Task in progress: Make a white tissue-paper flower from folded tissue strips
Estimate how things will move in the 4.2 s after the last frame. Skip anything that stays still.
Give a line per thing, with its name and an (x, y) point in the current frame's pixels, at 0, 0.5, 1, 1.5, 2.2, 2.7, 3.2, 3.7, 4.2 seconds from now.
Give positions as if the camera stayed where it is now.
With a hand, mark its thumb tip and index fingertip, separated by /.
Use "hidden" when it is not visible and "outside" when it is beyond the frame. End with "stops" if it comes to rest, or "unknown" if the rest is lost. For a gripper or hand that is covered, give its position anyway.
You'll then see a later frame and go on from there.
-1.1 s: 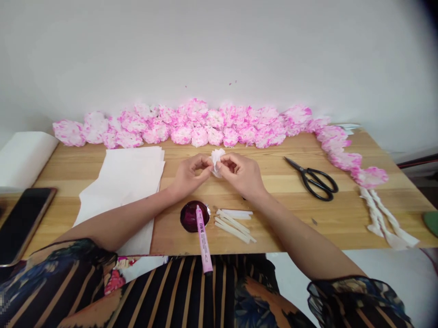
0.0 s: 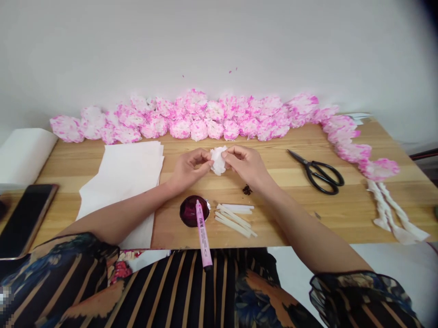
white tissue-paper flower: (218, 159) (218, 159) (216, 155) (215, 154) (215, 155) (213, 156) (213, 156) (213, 150) (221, 155)
left hand: (216, 162)/(211, 164) (216, 160)/(209, 160) (214, 154)/(208, 152) (214, 162)/(209, 147) (218, 164)/(212, 147) (211, 162)/(207, 145) (215, 166)/(211, 146) (210, 161)/(204, 138) (213, 165)/(209, 141)
right hand: (223, 154)/(223, 162) (228, 150)/(228, 160) (220, 162)/(221, 168) (221, 163)/(219, 165) (218, 165)/(217, 170) (221, 162)/(219, 166) (219, 167)/(218, 170) (232, 152)/(223, 146) (222, 159)/(217, 155)

